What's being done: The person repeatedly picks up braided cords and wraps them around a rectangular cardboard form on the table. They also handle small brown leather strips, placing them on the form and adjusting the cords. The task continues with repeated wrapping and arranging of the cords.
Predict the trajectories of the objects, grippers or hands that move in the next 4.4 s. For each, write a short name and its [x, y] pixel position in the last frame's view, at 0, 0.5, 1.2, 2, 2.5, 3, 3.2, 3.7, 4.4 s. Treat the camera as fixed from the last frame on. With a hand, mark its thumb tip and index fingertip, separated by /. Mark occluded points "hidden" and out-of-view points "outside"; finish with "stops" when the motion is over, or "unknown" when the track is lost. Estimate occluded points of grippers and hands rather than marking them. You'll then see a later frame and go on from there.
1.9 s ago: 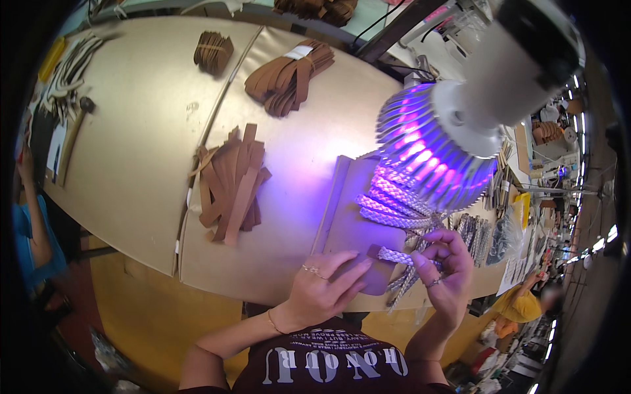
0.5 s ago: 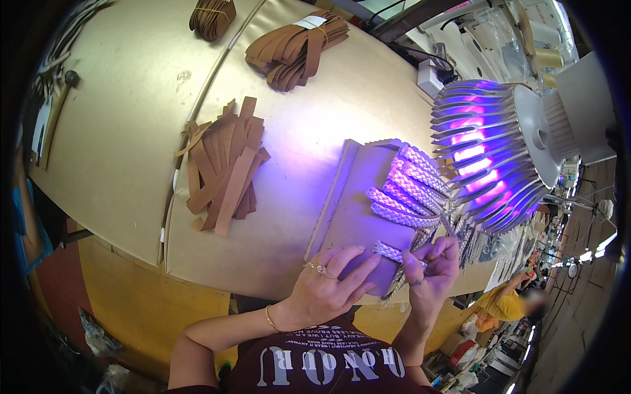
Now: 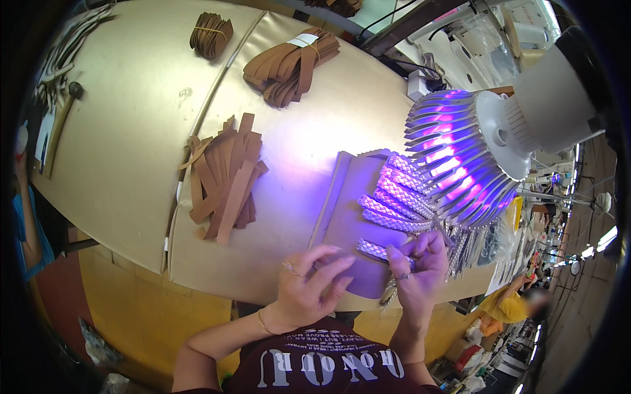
silver braided cord: [381, 252] [379, 251] [381, 257] [356, 251] [345, 247] [347, 242] [376, 229] [392, 218] [392, 218]
brown leather strip: [376, 259] [376, 259] [376, 259] [376, 259] [376, 259] [376, 259] [387, 241] hidden hidden
left hand: [345, 278]/[348, 257] [357, 279]/[360, 247] [349, 279]/[360, 254] [341, 288]/[358, 255] [336, 282]/[352, 249] [333, 280]/[353, 249] [356, 278]/[366, 238] [272, 204]/[265, 178] [245, 192]/[237, 184]
right hand: [391, 249]/[415, 248] [380, 243]/[395, 246] [396, 263]/[404, 263] [388, 255]/[385, 260] [378, 248]/[367, 252] [376, 247]/[366, 250] [419, 240]/[408, 234] [426, 254]/[426, 257] [309, 269]/[320, 256]

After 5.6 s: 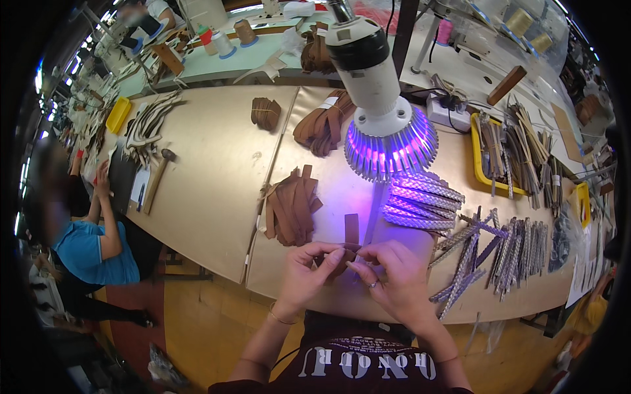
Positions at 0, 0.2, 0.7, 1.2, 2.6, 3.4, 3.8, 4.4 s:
brown leather strip: [340, 264] [339, 268] [345, 264] [351, 263] [403, 285] [412, 256] [409, 250] [409, 249]
left hand: [338, 251]/[343, 248] [336, 251]/[342, 252] [331, 232]/[321, 211] [348, 252]/[353, 258] [360, 270]/[356, 232] [380, 248]/[392, 242] [374, 244]/[385, 243] [357, 247]/[371, 238]
right hand: [356, 264]/[365, 254] [356, 268]/[357, 257] [372, 282]/[372, 275] [376, 283]/[365, 273] [423, 280]/[432, 276] [442, 270]/[445, 265] [452, 260]/[453, 253] [427, 258]/[431, 260]

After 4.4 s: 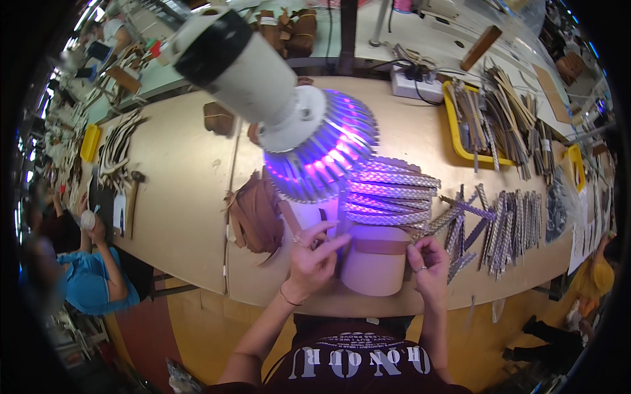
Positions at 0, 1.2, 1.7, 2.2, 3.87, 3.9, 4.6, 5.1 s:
brown leather strip: hidden [380, 297] [378, 284] [376, 269] stops
brown leather strip: [323, 219] [323, 219] [323, 219] [323, 219] [372, 297] [372, 297] [376, 282] [376, 282]
silver braided cord: [467, 208] [467, 208] [467, 208] [467, 208] [467, 208] [467, 208] [467, 208] [462, 196]
left hand: [330, 245]/[343, 235] [353, 283]/[361, 266] [358, 282]/[364, 259] [351, 265]/[348, 245] [344, 284]/[333, 255] [343, 287]/[333, 260] [335, 275]/[331, 261] [313, 265]/[312, 257]
right hand: [408, 249]/[412, 250] [369, 309]/[368, 314] [393, 290]/[390, 261] [401, 275]/[403, 259] [393, 299]/[396, 298] [395, 300]/[398, 299] [419, 267]/[429, 269] [462, 221]/[469, 223]

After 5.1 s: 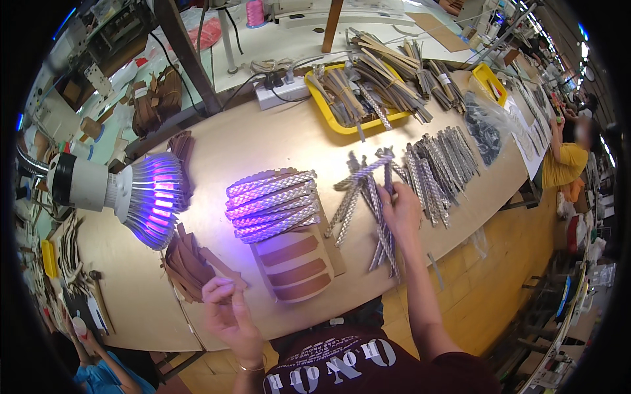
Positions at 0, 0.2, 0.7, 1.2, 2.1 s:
silver braided cord: [365, 170] [348, 163] [348, 163] [348, 163] hidden
silver braided cord: [383, 234] [383, 234] [388, 209] [438, 206] [131, 271]
left hand: [238, 295]/[232, 288] [248, 299]/[243, 294] [378, 311]/[388, 289] [393, 277]/[395, 248] [227, 240]/[228, 224]
right hand: [379, 191]/[390, 189] [385, 166]/[397, 164] [390, 245]/[397, 235] [417, 223]/[414, 219] [279, 243]/[259, 228]

